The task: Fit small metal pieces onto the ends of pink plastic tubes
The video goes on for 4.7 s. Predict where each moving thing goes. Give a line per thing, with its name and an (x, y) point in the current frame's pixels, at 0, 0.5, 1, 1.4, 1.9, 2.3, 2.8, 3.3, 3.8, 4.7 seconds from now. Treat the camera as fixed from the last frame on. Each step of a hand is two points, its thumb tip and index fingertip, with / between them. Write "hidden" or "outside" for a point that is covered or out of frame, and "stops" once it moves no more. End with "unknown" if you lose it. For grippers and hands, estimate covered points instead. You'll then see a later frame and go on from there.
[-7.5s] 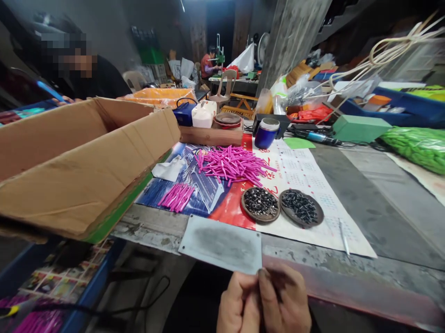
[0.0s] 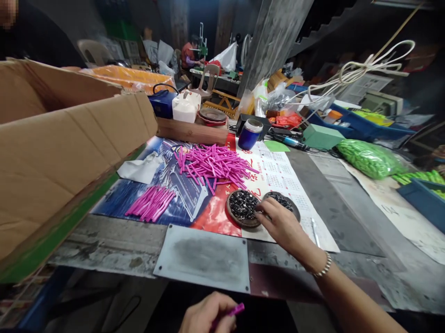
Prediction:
pink plastic tube: hidden hidden (227, 282) (229, 256) (243, 263) (243, 262) (258, 282) (258, 293) (264, 293) hidden
small metal piece: hidden hidden (254, 216) (249, 256) (256, 263) (262, 269) (270, 277) hidden hidden hidden
right hand: (257, 211)/(256, 214) (251, 205)/(252, 212) (254, 215)/(257, 222) (256, 254)/(257, 262) (262, 271)/(258, 271) (269, 274)/(258, 268) (275, 273)/(272, 284) (266, 289)/(265, 300) (272, 289)/(276, 305) (261, 283)/(273, 304)

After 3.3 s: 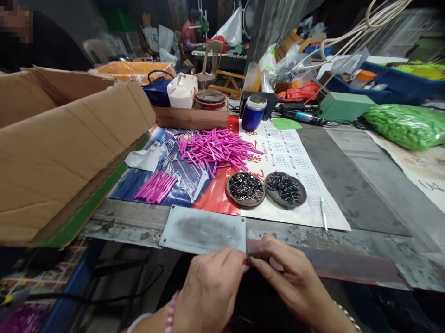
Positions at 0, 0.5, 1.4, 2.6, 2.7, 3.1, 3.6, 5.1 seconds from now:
pink plastic tube: (246, 262) (251, 262) hidden (232, 270) (233, 270) (230, 256) (238, 256) (233, 252)
small metal piece: hidden hidden hidden hidden hidden (243, 241) (242, 254) (234, 247)
left hand: (241, 262)/(248, 269) (248, 264)/(248, 274) (243, 264)/(251, 257) (222, 272)/(234, 273) (223, 272)/(235, 273) (225, 258)/(234, 259) (234, 259)/(240, 257) (233, 257)/(237, 255)
right hand: (253, 258)/(251, 267) (258, 258)/(262, 272) (249, 253)/(260, 271) (248, 206)/(250, 207) (249, 206)/(251, 207) (244, 238)/(250, 244) (246, 261)/(247, 270) (238, 255)/(235, 253)

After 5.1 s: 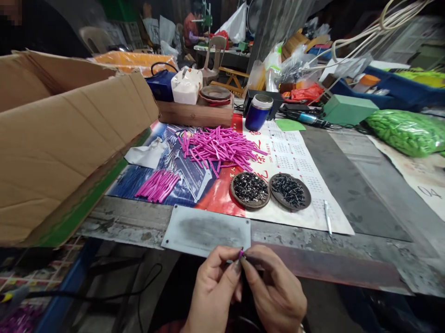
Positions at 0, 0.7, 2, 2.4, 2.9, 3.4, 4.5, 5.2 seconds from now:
pink plastic tube: (241, 255) (244, 258) (252, 269) (247, 265) (247, 269) hidden (250, 279) (248, 274)
small metal piece: (242, 251) (244, 255) (253, 268) (248, 263) (249, 268) hidden (253, 280) (252, 272)
left hand: (242, 261)/(244, 258) (238, 269)/(247, 267) (243, 281)/(255, 282) (237, 277)/(250, 273) (238, 280)/(247, 281) (242, 293)/(253, 304) (243, 282)/(250, 283) (239, 279)/(248, 283)
right hand: (246, 258)/(244, 257) (248, 263)/(244, 266) (258, 269)/(252, 293) (248, 269)/(242, 284) (246, 272)/(244, 285) (256, 277)/(246, 295) (266, 257)/(261, 283) (254, 256)/(256, 285)

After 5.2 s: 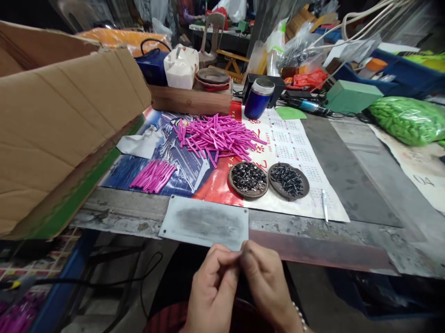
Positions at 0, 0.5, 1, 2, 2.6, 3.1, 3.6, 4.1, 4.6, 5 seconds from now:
pink plastic tube: (246, 262) (245, 258) (245, 259) hidden hidden (222, 253) (228, 260) (231, 260) (234, 260) (237, 260)
left hand: (237, 266)/(245, 270) (230, 265)/(243, 271) (236, 263)/(242, 278) (192, 227)/(204, 231) (210, 230)/(217, 239) (209, 258)/(221, 265) (219, 268)/(231, 263) (232, 272)/(242, 263) (235, 273)/(241, 265) (232, 273)/(241, 269)
right hand: (252, 244)/(253, 271) (271, 245)/(254, 260) (251, 249)/(251, 263) (267, 239)/(262, 248) (259, 246)/(256, 253) (224, 260)/(219, 260) (229, 262)/(223, 266) (242, 252)/(242, 275) (243, 259)/(243, 270) (241, 262)/(245, 265)

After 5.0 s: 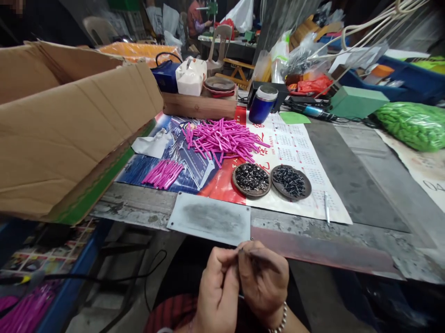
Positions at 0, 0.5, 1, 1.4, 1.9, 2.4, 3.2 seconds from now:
bunch of metal-tipped pink tubes: (163, 173) (163, 173) (163, 173) (163, 173) (163, 173) (168, 169) (163, 162)
left hand: (233, 261)/(242, 259) (233, 258)/(242, 260) (229, 257)/(237, 253) (225, 253)/(234, 252) (159, 173)/(165, 169) (175, 171)/(158, 159) (167, 169)/(161, 161)
right hand: (242, 252)/(245, 253) (242, 246)/(242, 248) (261, 240)/(253, 245) (272, 240)/(261, 248) (279, 227)/(272, 227) (276, 229)/(269, 228) (270, 230)/(268, 229)

